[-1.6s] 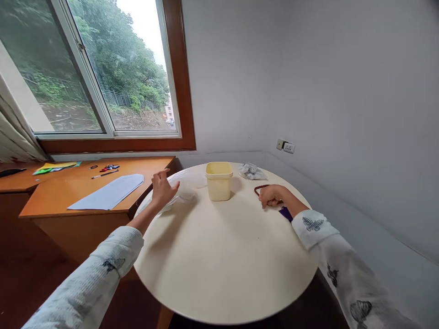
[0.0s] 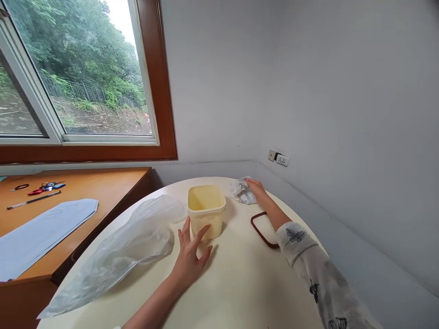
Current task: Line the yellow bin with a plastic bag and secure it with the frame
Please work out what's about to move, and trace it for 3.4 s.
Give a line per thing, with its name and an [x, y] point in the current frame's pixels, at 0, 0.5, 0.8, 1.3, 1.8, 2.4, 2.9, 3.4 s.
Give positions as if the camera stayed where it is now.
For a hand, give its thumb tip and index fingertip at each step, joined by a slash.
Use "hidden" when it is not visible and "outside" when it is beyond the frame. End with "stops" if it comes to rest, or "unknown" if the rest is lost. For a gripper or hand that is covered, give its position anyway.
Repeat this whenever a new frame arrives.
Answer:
crumpled white plastic bag: [243, 192] [242, 192] [243, 192] [243, 192] [242, 192] [248, 188] [259, 217] [247, 287]
left hand: [208, 245]/[210, 226] [208, 244]/[210, 225] [208, 245]/[210, 227] [208, 246]/[210, 229] [208, 246]/[211, 229] [205, 245]/[208, 229] [199, 245]/[201, 241] [238, 294]/[235, 261]
right hand: [245, 180]/[243, 180] [246, 181]/[244, 179] [246, 181]/[244, 180] [246, 183]/[244, 181] [246, 183]/[244, 182] [253, 168]/[250, 167] [260, 171]/[254, 176] [232, 231]/[222, 231]

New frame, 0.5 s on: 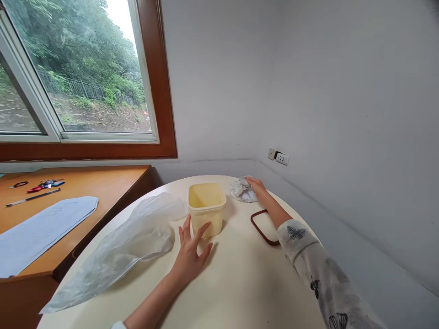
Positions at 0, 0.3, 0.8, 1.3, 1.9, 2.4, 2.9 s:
crumpled white plastic bag: [242, 190] [243, 190] [243, 190] [242, 190] [248, 186] [260, 216] [247, 286]
left hand: [208, 242]/[210, 223] [208, 243]/[210, 224] [208, 244]/[211, 227] [208, 244]/[211, 227] [205, 243]/[208, 227] [199, 242]/[201, 239] [238, 290]/[235, 258]
right hand: [246, 179]/[244, 178] [246, 179]/[244, 178] [246, 181]/[244, 180] [246, 182]/[244, 181] [253, 167]/[250, 165] [260, 170]/[254, 175] [232, 229]/[223, 228]

